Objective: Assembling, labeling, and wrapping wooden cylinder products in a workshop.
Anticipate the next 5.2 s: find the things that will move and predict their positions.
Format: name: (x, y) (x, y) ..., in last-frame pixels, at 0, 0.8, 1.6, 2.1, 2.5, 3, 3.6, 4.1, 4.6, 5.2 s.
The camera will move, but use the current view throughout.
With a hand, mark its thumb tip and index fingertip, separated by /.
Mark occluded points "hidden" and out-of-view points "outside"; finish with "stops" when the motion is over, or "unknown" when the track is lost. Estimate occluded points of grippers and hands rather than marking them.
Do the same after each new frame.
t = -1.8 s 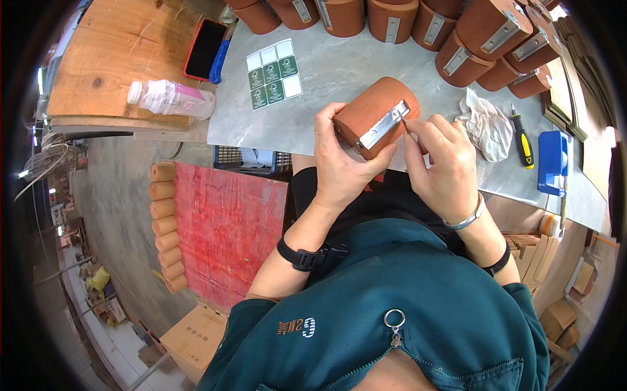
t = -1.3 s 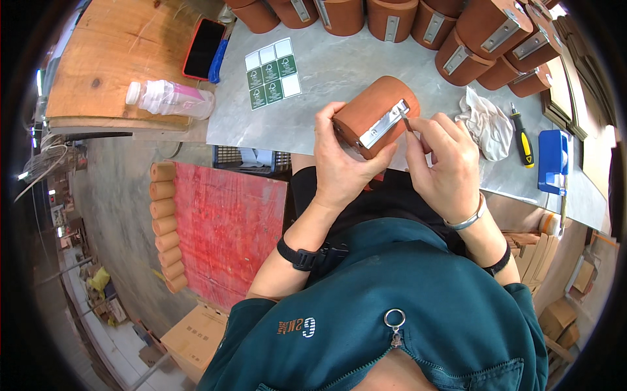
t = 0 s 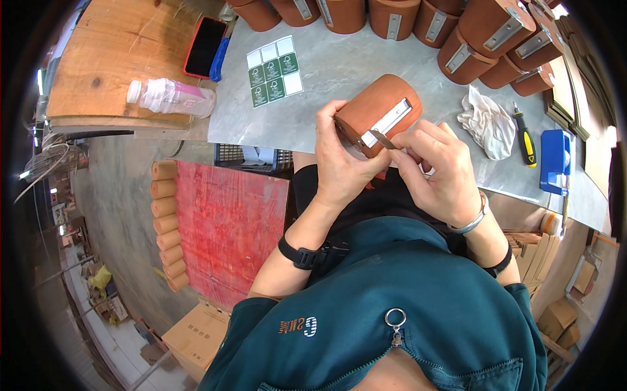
thin metal scraper blade: (384, 141) (413, 115) (416, 105) (387, 139) (410, 112) (416, 114) (416, 117) (400, 132) stops
right hand: (399, 156)/(400, 151) (428, 130)/(425, 122) (427, 121)/(427, 118) (403, 156)/(403, 151) (421, 125)/(421, 120) (424, 131)/(424, 129) (426, 136)/(425, 133) (407, 149)/(409, 148) (404, 161)/(408, 159) (411, 144)/(416, 148)

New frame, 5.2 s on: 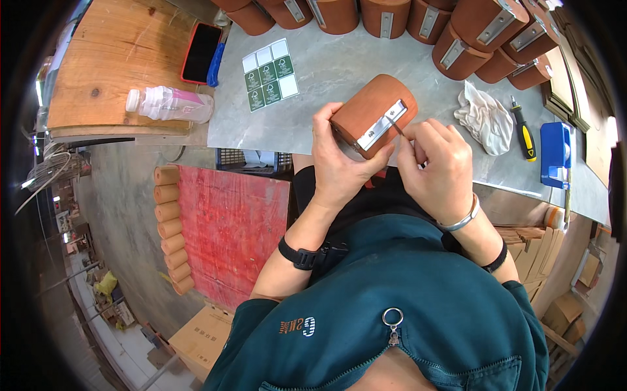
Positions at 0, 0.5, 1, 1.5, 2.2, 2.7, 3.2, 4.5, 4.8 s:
brown wooden cylinder with metal brackets: (374, 115) (375, 116) (374, 117) (361, 118) (355, 104) (362, 125) (369, 146) (346, 98) (358, 109)
thin metal scraper blade: (396, 127) (398, 126) (511, 127) (575, 137) hidden hidden hidden hidden hidden
white wiping cloth: (486, 118) (486, 118) (486, 118) (486, 118) (486, 118) (412, 122) (372, 133) (435, 141) (475, 118)
left hand: (391, 148)/(343, 106) (393, 149)/(345, 106) (391, 149)/(343, 107) (373, 147)/(331, 103) (345, 123)/(322, 78) (310, 90)/(366, 84) (329, 82)/(386, 85) (317, 79)/(343, 71) (337, 87)/(347, 74)
right hand: (407, 142)/(412, 147) (409, 143)/(412, 146) (386, 168)/(391, 169) (574, 148)/(575, 146) (505, 132)/(510, 110) (416, 137)/(417, 116) (391, 148)/(378, 128) (457, 159)/(443, 145) (416, 144)/(420, 128)

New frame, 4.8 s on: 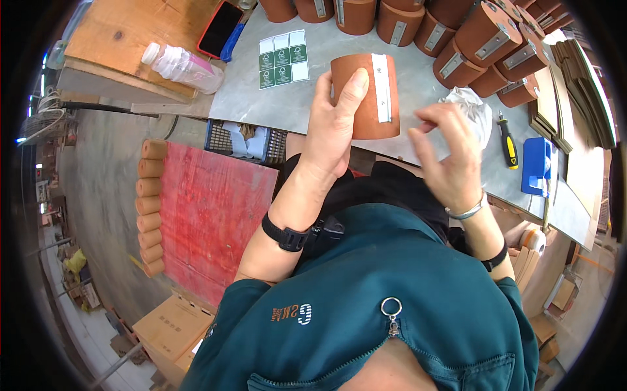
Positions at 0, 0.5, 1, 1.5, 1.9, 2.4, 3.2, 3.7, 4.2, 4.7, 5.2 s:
brown wooden cylinder with metal brackets: (367, 96) (370, 104) (387, 123) (368, 111) (379, 100) (385, 109) (367, 98) (390, 89) (363, 89) (363, 88) (353, 97)
white wiping cloth: (470, 112) (470, 112) (470, 112) (470, 112) (462, 109) (384, 72) (469, 115) stops
left hand: (356, 70)/(360, 66) (375, 83)/(355, 67) (382, 97)/(388, 93) (349, 81)/(369, 84) (393, 136)/(369, 73) (397, 145)/(379, 89) (329, 75)/(367, 71) (331, 80)/(357, 73) (317, 68)/(348, 68) (317, 68)/(344, 70) (334, 78)/(359, 77)
right hand: (414, 133)/(420, 118) (401, 132)/(406, 125) (408, 155)/(409, 150) (433, 136)/(436, 139) (462, 122)/(467, 107) (388, 76)/(392, 65) (363, 155)/(400, 79) (381, 128)/(406, 79) (400, 102)/(392, 79) (387, 97)/(387, 80) (397, 120)/(410, 100)

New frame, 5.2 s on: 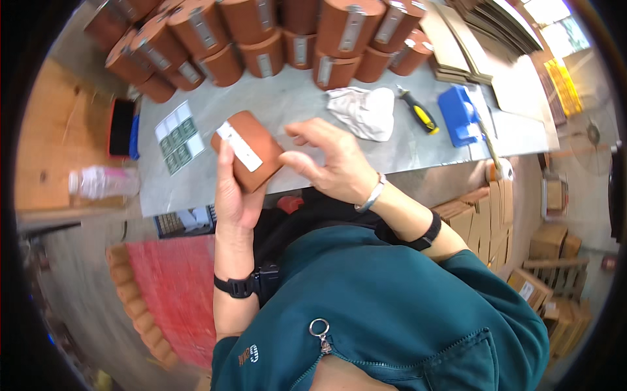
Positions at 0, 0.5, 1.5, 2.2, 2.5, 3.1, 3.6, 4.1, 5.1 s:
brown wooden cylinder with metal brackets: (248, 150) (248, 150) (275, 147) (277, 149) (279, 150) (274, 147) (280, 151) (270, 145) (295, 174)
thin metal scraper blade: hidden hidden (310, 131) (281, 129) (281, 130) (295, 146) (314, 159) (333, 160) (312, 153)
left hand: (222, 142)/(248, 126) (216, 145)/(247, 124) (265, 143)/(265, 127) (276, 144)/(267, 128) (277, 143)/(269, 130) (270, 141)/(268, 129) (273, 143)/(269, 132) (256, 139)/(264, 125) (267, 144)/(286, 139)
right hand: (290, 156)/(298, 128) (501, 130)/(504, 131) (337, 144)/(315, 117) (301, 142)/(277, 119) (304, 144)/(279, 121) (318, 164)/(295, 137) (335, 178)/(313, 150) (351, 180)/(333, 150) (349, 169)/(325, 152)

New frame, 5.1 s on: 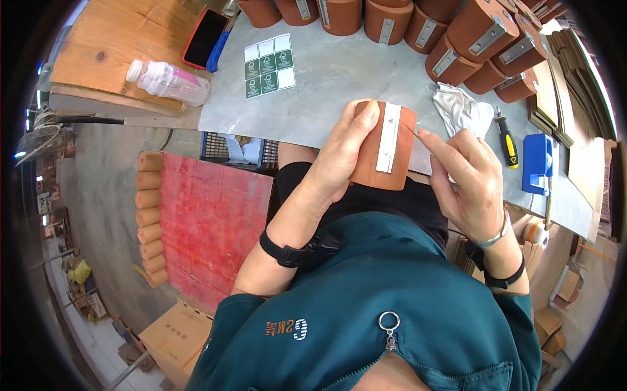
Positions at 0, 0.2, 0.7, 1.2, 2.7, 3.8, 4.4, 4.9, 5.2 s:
brown wooden cylinder with metal brackets: (383, 145) (376, 142) (370, 139) (375, 141) (404, 115) (356, 81) (346, 99) stops
thin metal scraper blade: (412, 131) (403, 136) (397, 143) (395, 163) hidden hidden hidden hidden hidden
sheet of green FSC labels: (268, 65) (268, 65) (268, 65) (268, 65) (268, 65) (269, 69) (282, 63) (296, 77) (302, 92)
single green FSC label: (284, 60) (284, 60) (284, 60) (284, 60) hidden (278, 68) (291, 72) (306, 77) (316, 94)
left hand: (370, 103)/(384, 108) (366, 102)/(382, 106) (367, 100)/(376, 104) (370, 101)/(374, 101) (347, 80)/(378, 83) (281, 72)/(243, 67) (288, 71)/(246, 65) (297, 73)/(293, 60) (284, 105)/(277, 87)
right hand: (439, 163)/(428, 135) (433, 174)/(416, 143) (430, 184)/(410, 152) (428, 201)/(406, 168) (421, 149)/(448, 101) (390, 122)/(402, 75) (439, 117)/(447, 77) (366, 133)/(362, 79) (326, 120)/(332, 120)

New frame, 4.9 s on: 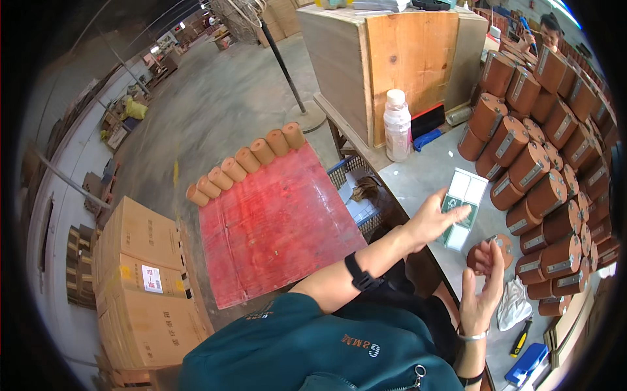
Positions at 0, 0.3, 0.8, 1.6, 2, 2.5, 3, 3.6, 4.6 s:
sheet of green FSC labels: (461, 208) (469, 224) (458, 222) (454, 225) (459, 221) (439, 182) (440, 169) stops
single green FSC label: (468, 215) (476, 233) (474, 232) (469, 237) (469, 238) (513, 243) (486, 277) (482, 271) (491, 266)
left hand: (467, 209)/(466, 197) (462, 224)/(459, 208) (455, 238)/(461, 224) (461, 250)/(464, 233) (462, 249)/(464, 236) (441, 194)/(439, 175) (473, 278)/(482, 270) (471, 282)/(472, 270) (487, 239)/(493, 246)
right hand: (470, 271)/(493, 242) (464, 248)/(465, 250) (467, 247)/(488, 231) (466, 262)/(475, 251) (469, 265)/(474, 252) (517, 251)/(515, 254) (491, 284)/(491, 286) (488, 275)/(492, 275) (498, 263)/(496, 270)

